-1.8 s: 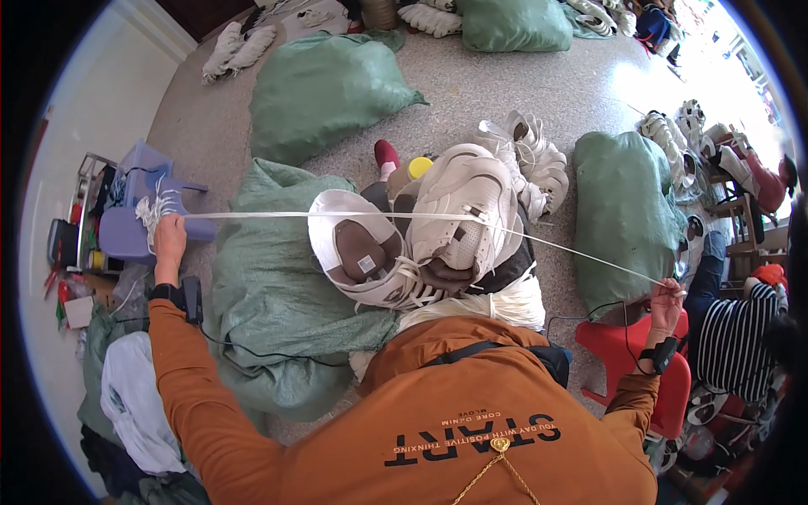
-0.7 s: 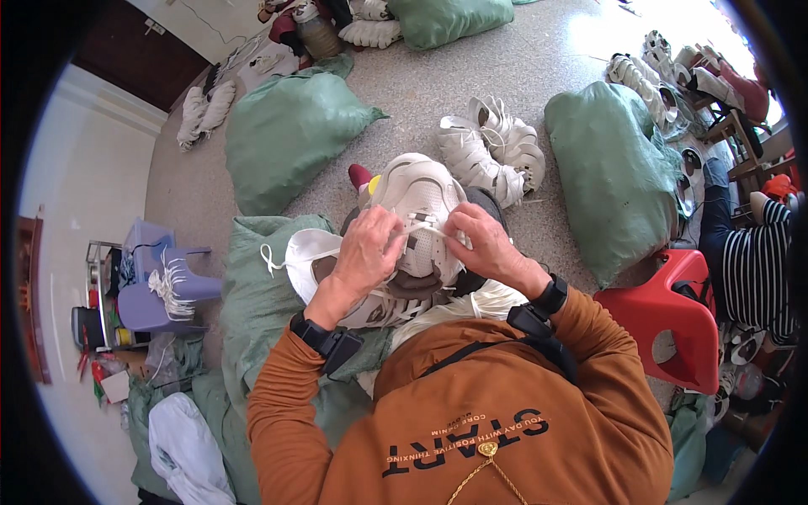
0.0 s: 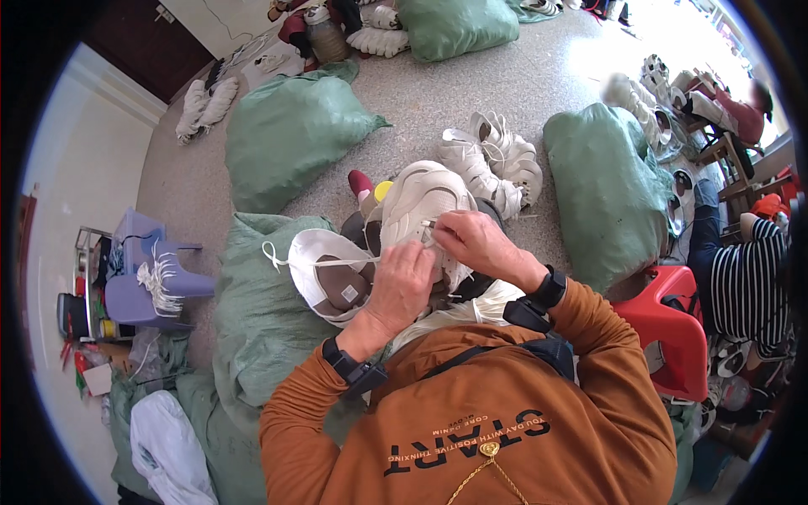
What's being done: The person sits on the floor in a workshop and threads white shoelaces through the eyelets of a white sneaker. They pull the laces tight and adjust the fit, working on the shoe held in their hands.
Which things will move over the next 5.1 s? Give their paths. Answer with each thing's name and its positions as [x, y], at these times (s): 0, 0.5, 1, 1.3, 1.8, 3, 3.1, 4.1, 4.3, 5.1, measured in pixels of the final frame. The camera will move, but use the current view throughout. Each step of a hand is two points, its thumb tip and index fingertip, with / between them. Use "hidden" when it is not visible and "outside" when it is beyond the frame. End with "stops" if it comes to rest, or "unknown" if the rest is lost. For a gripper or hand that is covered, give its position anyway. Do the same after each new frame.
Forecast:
white sneaker upper: [423, 225] [424, 223] [424, 225] [430, 230] [448, 241] [454, 243] [455, 243] [435, 221] stops
white shoelace: [424, 232] [427, 232] [431, 231] [438, 226] [456, 247] [463, 245] [464, 245] [440, 228] stops
left hand: [429, 269]/[430, 256] [427, 258]/[425, 250] [434, 249]/[430, 245] [413, 234]/[413, 235] [297, 220]/[302, 219] [435, 251]/[431, 248] [430, 252]/[427, 248] [450, 260]/[442, 243] [455, 261]/[446, 244] [446, 242]/[456, 238]
right hand: [438, 237]/[443, 233] [439, 235]/[452, 231] [435, 219]/[437, 217] [568, 195]/[551, 189] [601, 249]/[597, 255] [726, 237]/[721, 228] [691, 232]/[686, 225] [464, 236]/[461, 238] [463, 238]/[463, 236] [454, 250]/[464, 234]

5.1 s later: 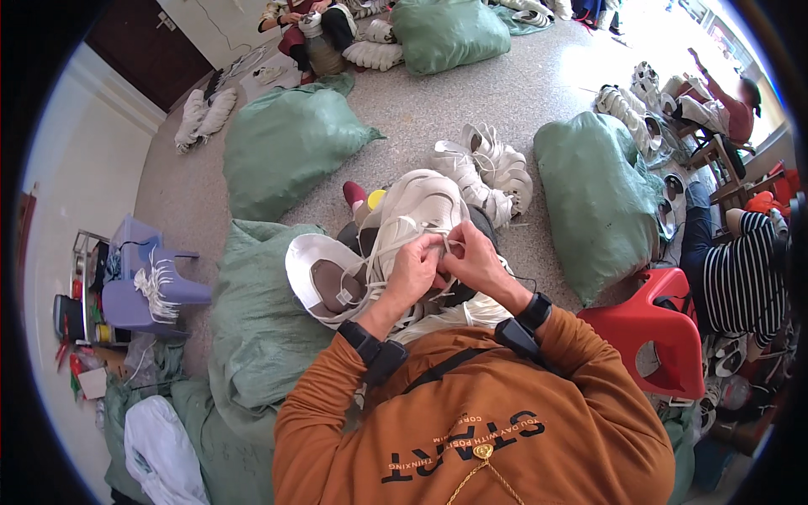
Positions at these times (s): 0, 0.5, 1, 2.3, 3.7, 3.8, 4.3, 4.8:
white shoelace: [432, 231] [412, 241] [439, 237] [422, 247] [431, 244] [433, 246] [421, 233] [418, 238]
left hand: [436, 248]/[446, 244] [307, 343]/[316, 337] [435, 250]/[436, 229] [364, 310]/[363, 307] [405, 244]/[407, 237] [409, 245]/[410, 240] [379, 215]/[386, 213] [417, 243]/[411, 240]
right hand: [444, 255]/[454, 240] [446, 241]/[443, 224] [452, 257]/[453, 250] [449, 252]/[456, 245] [556, 289]/[558, 291] [583, 304]/[584, 306] [454, 233]/[450, 225] [431, 240]/[434, 234]

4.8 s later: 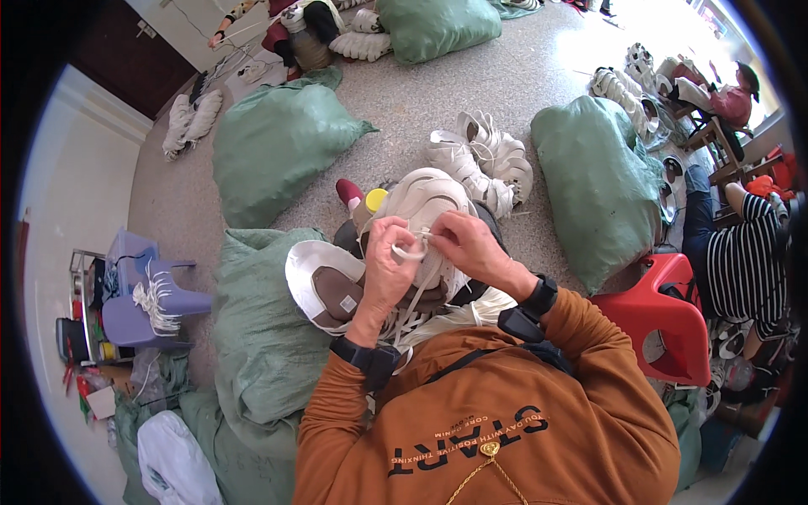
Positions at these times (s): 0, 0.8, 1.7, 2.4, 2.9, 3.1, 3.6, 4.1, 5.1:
white sneaker upper: [429, 230] [437, 236] [433, 241] [437, 242] [445, 240] [430, 234] stops
white shoelace: [420, 240] [434, 248] [432, 247] [437, 248] [453, 251] [449, 238] [431, 247] stops
left hand: [420, 245]/[413, 242] [422, 257]/[415, 247] [376, 251]/[380, 253] [183, 217]/[181, 218] [432, 263]/[438, 250] [423, 253]/[434, 240] [305, 243]/[311, 236] [198, 242]/[198, 244] [402, 244]/[404, 240]
right hand: [435, 241]/[437, 235] [567, 278]/[569, 269] [460, 252]/[457, 254] [671, 228]/[668, 236] [678, 226]/[674, 224] [617, 230]/[612, 226] [457, 263]/[459, 274] [454, 255]/[464, 255] [458, 261]/[459, 257]

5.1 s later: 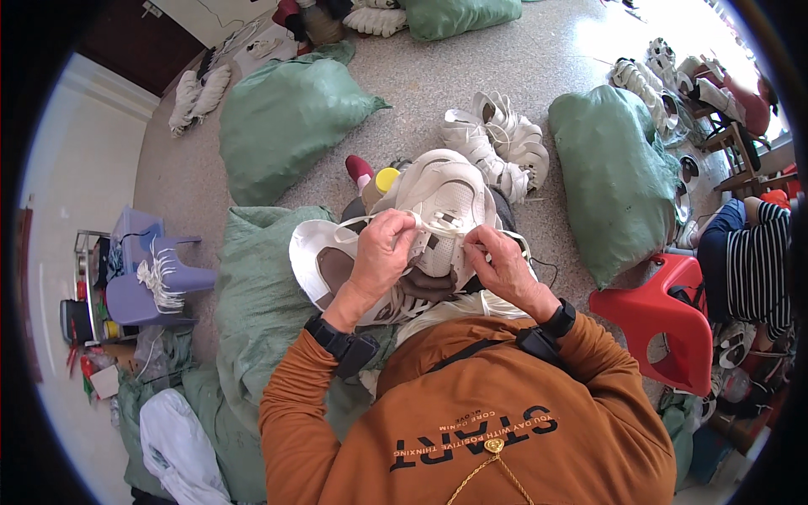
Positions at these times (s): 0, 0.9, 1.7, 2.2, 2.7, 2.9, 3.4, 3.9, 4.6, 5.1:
white sneaker upper: [444, 221] [438, 219] [416, 196] [411, 206] [424, 209] [426, 207] [426, 205] [420, 207] [429, 205] [430, 206]
white shoelace: [442, 229] [437, 230] [416, 208] [411, 220] [430, 218] [431, 216] [436, 214] [426, 215] stops
left hand: [414, 229]/[416, 225] [439, 267]/[436, 250] [420, 222]/[423, 224] [352, 318]/[352, 313] [430, 248]/[424, 235] [429, 242]/[423, 234] [429, 233]/[424, 229] [391, 271]/[386, 270] [423, 239]/[410, 217] [415, 231]/[413, 215]
right hand: [471, 250]/[473, 245] [470, 254]/[473, 248] [440, 239]/[439, 212] [451, 233]/[451, 215] [451, 227]/[459, 220] [451, 234]/[456, 230] [458, 228]/[465, 226] [458, 233]/[459, 218] [435, 235]/[428, 225] [436, 229]/[431, 220]

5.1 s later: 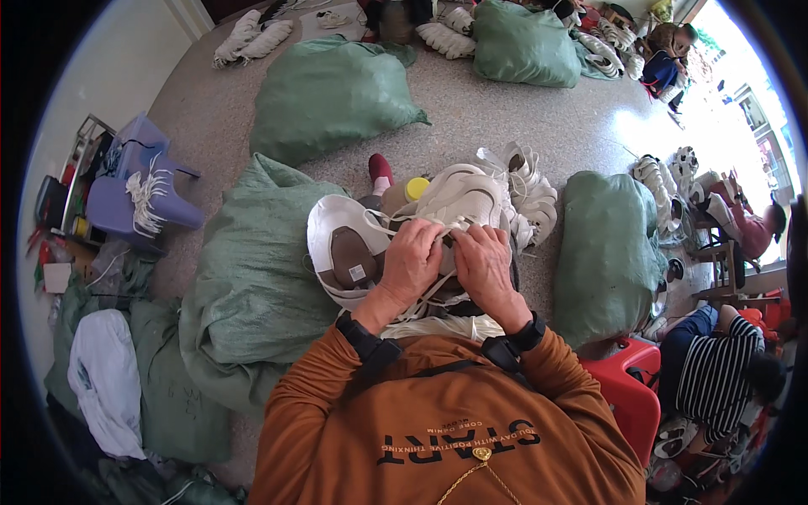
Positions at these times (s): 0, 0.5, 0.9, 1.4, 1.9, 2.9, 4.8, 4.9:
white shoelace: [452, 227] [469, 241] [459, 238] [459, 242] [460, 245] [470, 242] [446, 241] [446, 241]
left hand: [438, 242]/[442, 228] [437, 243]/[435, 238] [439, 234]/[436, 223] [443, 232]/[436, 238] [438, 241]/[436, 229] [455, 264]/[459, 251] [421, 278]/[410, 263] [417, 277]/[407, 262]
right hand: [458, 248]/[456, 238] [571, 297]/[572, 301] [507, 280]/[513, 263] [468, 278]/[484, 256] [504, 302]/[507, 306] [527, 236]/[515, 244] [501, 221]/[499, 205] [494, 223]/[497, 206]

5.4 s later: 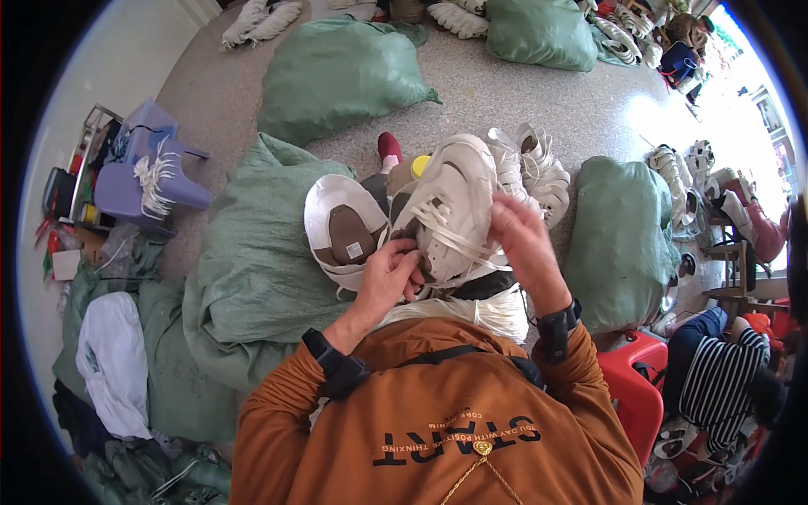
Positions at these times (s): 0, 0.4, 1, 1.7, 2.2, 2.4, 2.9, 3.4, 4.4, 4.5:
white sneaker upper: [452, 208] [452, 214] [454, 220] [463, 226] [460, 222] [460, 225] [461, 225] [461, 215] [484, 212] [482, 214]
white shoelace: [441, 225] [436, 228] [452, 246] [459, 232] [460, 224] [461, 225] [462, 230] [465, 216] [495, 224] [519, 236]
left hand: [417, 254]/[417, 247] [417, 260]/[415, 248] [427, 255]/[432, 272] [444, 256]/[446, 246] [458, 245]/[462, 232] [458, 235]/[458, 223] [447, 232]/[450, 224] [454, 215]/[454, 216] [463, 203]/[476, 208] [462, 207]/[476, 209]
right hand: [483, 215]/[476, 203] [468, 228]/[454, 217] [472, 236]/[453, 224] [493, 227]/[491, 215] [482, 243]/[480, 227] [484, 236]/[483, 222] [466, 260]/[480, 252] [470, 237]/[475, 238] [517, 247]/[506, 237] [581, 258]/[555, 242]

